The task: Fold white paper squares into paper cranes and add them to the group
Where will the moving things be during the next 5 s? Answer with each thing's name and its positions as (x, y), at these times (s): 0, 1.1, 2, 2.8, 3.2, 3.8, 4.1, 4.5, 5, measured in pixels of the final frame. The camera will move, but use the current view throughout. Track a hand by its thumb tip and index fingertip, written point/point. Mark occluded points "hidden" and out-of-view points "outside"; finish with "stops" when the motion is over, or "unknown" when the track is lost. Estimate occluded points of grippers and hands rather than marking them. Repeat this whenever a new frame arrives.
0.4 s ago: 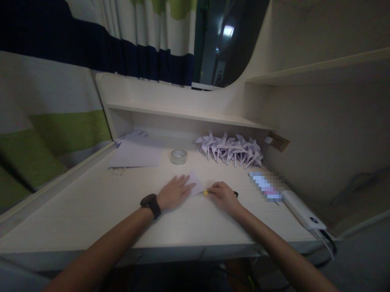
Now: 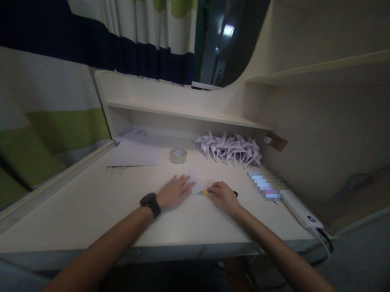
yellow utility knife: (218, 193) (214, 196) (214, 197) (216, 193) (216, 192) (227, 187) (225, 194) (227, 197) (221, 200)
white paper folded into a triangle: (188, 185) (187, 184) (187, 185) (187, 181) (185, 181) (178, 193) (175, 200) (179, 204) (183, 201)
left hand: (191, 191)/(195, 184) (190, 193)/(197, 187) (190, 193)/(196, 187) (183, 196)/(188, 184) (183, 182)/(184, 183) unknown
right hand: (209, 194)/(206, 191) (205, 197)/(201, 194) (206, 199)/(202, 196) (210, 194)/(206, 190) (214, 192)/(209, 189) (229, 187)/(224, 184) (220, 194)/(217, 191) (223, 197)/(219, 194) (218, 201)/(213, 198)

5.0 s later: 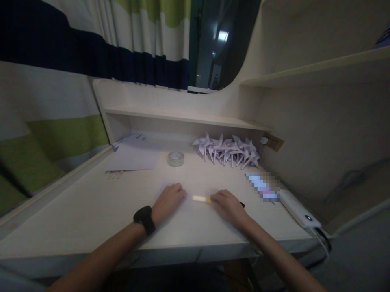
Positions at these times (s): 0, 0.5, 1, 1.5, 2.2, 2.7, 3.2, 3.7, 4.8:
yellow utility knife: (218, 201) (213, 198) (212, 200) (212, 201) (215, 205) (215, 205) (213, 206) (212, 207) (219, 208)
white paper folded into a triangle: (180, 204) (181, 200) (177, 198) (176, 195) (176, 195) (174, 197) (173, 197) (173, 197) (173, 203)
left hand: (186, 196)/(186, 197) (191, 189)/(191, 192) (191, 195)/(197, 190) (193, 203)/(202, 196) (193, 204)/(201, 197) (189, 200)/(196, 194) (190, 201)/(197, 193) (189, 201)/(196, 193) (186, 193)/(188, 186)
right hand: (215, 203)/(210, 199) (208, 201)/(205, 197) (206, 202)/(203, 199) (206, 203)/(202, 199) (210, 207)/(206, 205) (209, 207)/(205, 204) (206, 207)/(202, 206) (205, 209)/(201, 208) (215, 210)/(210, 208)

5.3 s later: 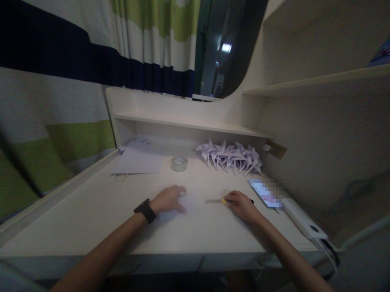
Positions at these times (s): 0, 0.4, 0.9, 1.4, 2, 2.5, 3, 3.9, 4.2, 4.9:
white rectangular paper strip: (188, 204) (180, 199) (186, 194) (184, 201) (183, 196) (187, 184) (190, 183) (192, 182) (201, 182) (193, 174)
left hand: (186, 212)/(185, 193) (185, 197)/(181, 198) (194, 189)/(194, 189) (193, 189)/(191, 192) (189, 181)/(187, 188) (185, 177)/(184, 179) (182, 185)/(184, 180) (184, 190)/(187, 188) (182, 213)/(189, 202) (188, 185)/(184, 167)
right hand: (228, 203)/(223, 200) (223, 199)/(219, 196) (195, 185)/(196, 192) (191, 193)/(195, 200) (192, 250)/(183, 251) (193, 192)/(196, 191) (206, 186)/(202, 182) (199, 190)/(198, 187) (205, 181)/(204, 183) (202, 174)/(200, 176)

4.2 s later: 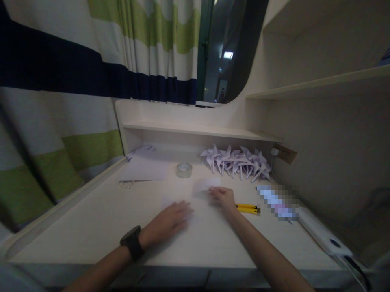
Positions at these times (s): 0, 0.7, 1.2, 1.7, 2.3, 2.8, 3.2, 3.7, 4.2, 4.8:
yellow utility knife: (243, 208) (243, 208) (243, 208) (236, 196) (227, 179) (226, 182) (226, 182) (226, 182) (226, 182) (231, 183)
white rectangular paper strip: (206, 189) (198, 181) (198, 179) (199, 185) (198, 179) (196, 182) (198, 180) (196, 184) stops
left hand: (187, 222)/(194, 210) (193, 193)/(189, 174) (189, 182)/(189, 182) (192, 190)/(192, 186) (186, 178)/(186, 178) (186, 178)/(187, 178) (189, 181)/(189, 181) (190, 184)/(190, 185) (191, 185)/(189, 188) (189, 183)/(187, 188)
right hand: (210, 188)/(209, 190) (206, 181)/(205, 183) (218, 201)/(213, 186) (235, 199)/(233, 191) (216, 194)/(211, 183) (207, 193)/(204, 190) (204, 189)/(211, 178) (205, 186)/(204, 186) (204, 186)/(204, 188) (225, 194)/(218, 189)

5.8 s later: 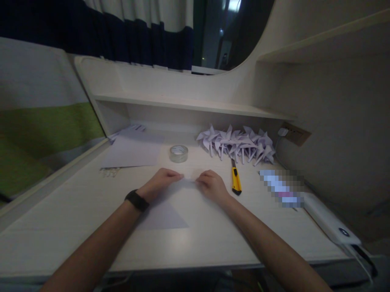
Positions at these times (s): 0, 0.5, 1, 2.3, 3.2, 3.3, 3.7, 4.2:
left hand: (184, 176)/(179, 186) (182, 183)/(174, 189) (191, 191)/(190, 192) (187, 187)/(189, 189) (187, 181)/(187, 185) (187, 182)/(187, 184) stops
right hand: (198, 183)/(196, 182) (198, 186)/(197, 186) (199, 185)/(197, 186) (204, 187)/(202, 189) (207, 183)/(201, 184) (207, 182)/(201, 183) (205, 180)/(201, 182) (204, 183)/(199, 184)

